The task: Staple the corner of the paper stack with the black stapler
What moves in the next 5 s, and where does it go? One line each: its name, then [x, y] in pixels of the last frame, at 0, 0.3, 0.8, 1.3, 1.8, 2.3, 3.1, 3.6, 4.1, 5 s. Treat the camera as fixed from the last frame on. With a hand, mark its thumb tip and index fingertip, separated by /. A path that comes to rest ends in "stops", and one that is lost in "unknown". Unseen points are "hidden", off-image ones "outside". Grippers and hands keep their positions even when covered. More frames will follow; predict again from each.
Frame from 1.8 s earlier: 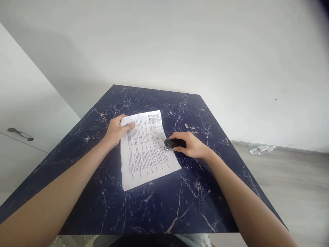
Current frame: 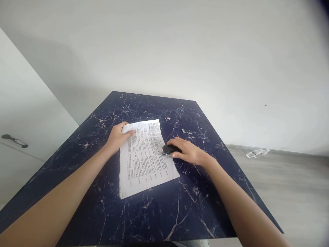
stack of printed paper: [145, 158] [144, 160] [154, 172] [179, 178] [179, 178] [179, 178] [130, 174] [126, 177] [165, 176] [160, 171]
black stapler with orange button: [172, 149] [184, 137] [156, 154] [184, 164] [184, 164] [184, 164] [184, 164] [184, 164] [184, 164] [158, 144]
left hand: [135, 132]/[131, 130] [136, 132]/[133, 131] [141, 136]/[138, 132] [143, 135]/[140, 134] [142, 134]/[140, 134] [141, 134]/[139, 134] [91, 118]/[85, 120] [92, 117]/[87, 120] [147, 154]/[152, 147] [140, 154]/[147, 142]
right hand: [169, 153]/[168, 149] [182, 142]/[184, 140] [163, 164]/[159, 156] [290, 128]/[263, 130] outside [198, 128]/[194, 124] [130, 132]/[135, 123] [122, 146]/[121, 137] [167, 140]/[164, 137] [165, 144]/[163, 138]

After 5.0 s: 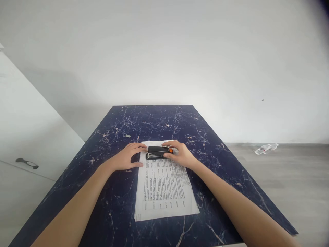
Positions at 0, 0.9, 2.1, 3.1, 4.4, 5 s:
small strip of staples: [127, 136] [127, 136] [127, 136] [127, 136] [141, 139] [142, 142]
left hand: [143, 164]/[148, 151] [142, 171]/[150, 153] [143, 144]/[147, 141] [168, 153]/[164, 151] [142, 142]/[140, 142] [141, 142]/[142, 139]
right hand: [165, 152]/[163, 146] [172, 150]/[167, 148] [165, 164]/[152, 166] [168, 157]/[162, 154] [191, 132]/[188, 133] [165, 156]/[161, 147]

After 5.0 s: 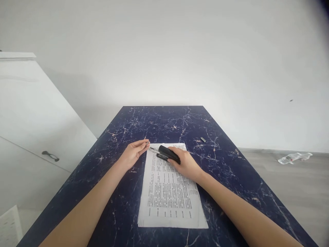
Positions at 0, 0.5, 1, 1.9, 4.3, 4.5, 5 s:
black stapler with orange button: [169, 155] [169, 156] [169, 156] [169, 156] [170, 162] stops
left hand: [147, 143]/[148, 140] [155, 153]/[157, 151] [156, 155]/[158, 154] [156, 155]/[158, 154] [152, 147]/[155, 147] [152, 146]/[154, 147] [150, 144]/[152, 144]
right hand: [170, 159]/[166, 150] [171, 160]/[166, 151] [172, 160]/[167, 152] [171, 160]/[167, 152] [297, 196]/[277, 180] [273, 233]/[262, 204] outside

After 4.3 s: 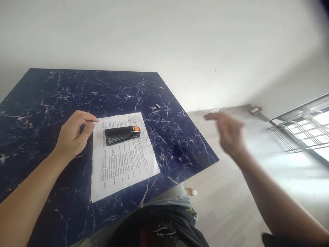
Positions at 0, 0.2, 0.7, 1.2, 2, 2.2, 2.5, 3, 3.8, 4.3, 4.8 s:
stack of printed paper: [122, 154] [122, 154] [122, 154] [122, 154] [122, 152] [116, 151] [112, 150] [108, 151] [107, 151] [102, 149] [106, 148]
black stapler with orange button: [122, 135] [122, 135] [122, 135] [122, 135] [134, 124] [154, 121] [152, 131] [149, 135] [147, 139] [141, 136] [139, 135]
left hand: [93, 122]/[98, 122] [92, 122]/[97, 122] [89, 120]/[94, 120] [92, 122]/[97, 122] [99, 128]/[103, 120] [92, 124]/[93, 116] [90, 123]/[80, 113] [124, 142]/[128, 128] [116, 146]/[134, 137] [122, 141]/[130, 130] [132, 152]/[134, 130]
right hand: [209, 130]/[201, 125] [198, 157]/[193, 143] [188, 190]/[182, 182] [210, 173]/[207, 171] [134, 124]/[129, 117] [154, 122]/[148, 116] [152, 132]/[146, 126] [148, 136]/[141, 129] [146, 140]/[137, 133] [136, 138]/[129, 132] [131, 128]/[134, 137]

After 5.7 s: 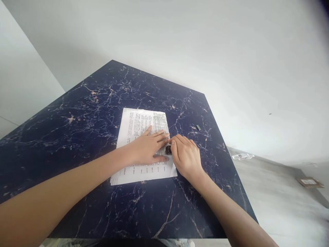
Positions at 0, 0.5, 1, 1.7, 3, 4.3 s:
stack of printed paper: [144, 145] [144, 147] [144, 148] [194, 166] [95, 140] [152, 153]
black stapler with orange button: [174, 150] [176, 149] [191, 141] [204, 177] [119, 149] [169, 137]
left hand: [170, 161]/[174, 141] [169, 161]/[174, 140] [161, 131]/[165, 122] [121, 101]/[124, 105] outside/[5, 88] [147, 131]/[151, 126]
right hand: [175, 142]/[172, 149] [173, 147]/[173, 150] [190, 138]/[190, 140] [209, 185]/[205, 175] [95, 107]/[110, 90] [172, 142]/[168, 134]

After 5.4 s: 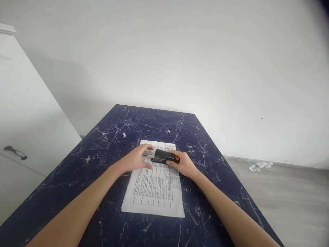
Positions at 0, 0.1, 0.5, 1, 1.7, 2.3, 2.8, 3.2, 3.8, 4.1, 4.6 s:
black stapler with orange button: [166, 157] [166, 157] [159, 157] [166, 158] stops
small strip of staples: hidden hidden hidden hidden [178, 147] [187, 146] [193, 146] [197, 145] stops
small strip of staples: [124, 134] [124, 134] [124, 134] [124, 134] [124, 134] [132, 138] [140, 142] [141, 147] hidden hidden hidden
left hand: [153, 167]/[154, 148] [151, 153]/[153, 143] [149, 148]/[153, 147] [142, 140]/[143, 137] [138, 140]/[141, 141] [121, 142]/[129, 139] [140, 139]/[142, 139] [147, 150]/[148, 143] [150, 156]/[152, 154] [151, 157]/[153, 155] [148, 156]/[154, 157]
right hand: [168, 162]/[165, 155] [168, 160]/[165, 152] [166, 166]/[157, 163] [166, 164]/[166, 159] [183, 153]/[178, 152] [200, 147]/[194, 146] [187, 147]/[182, 146] [171, 159]/[169, 152] [168, 164]/[164, 154] stops

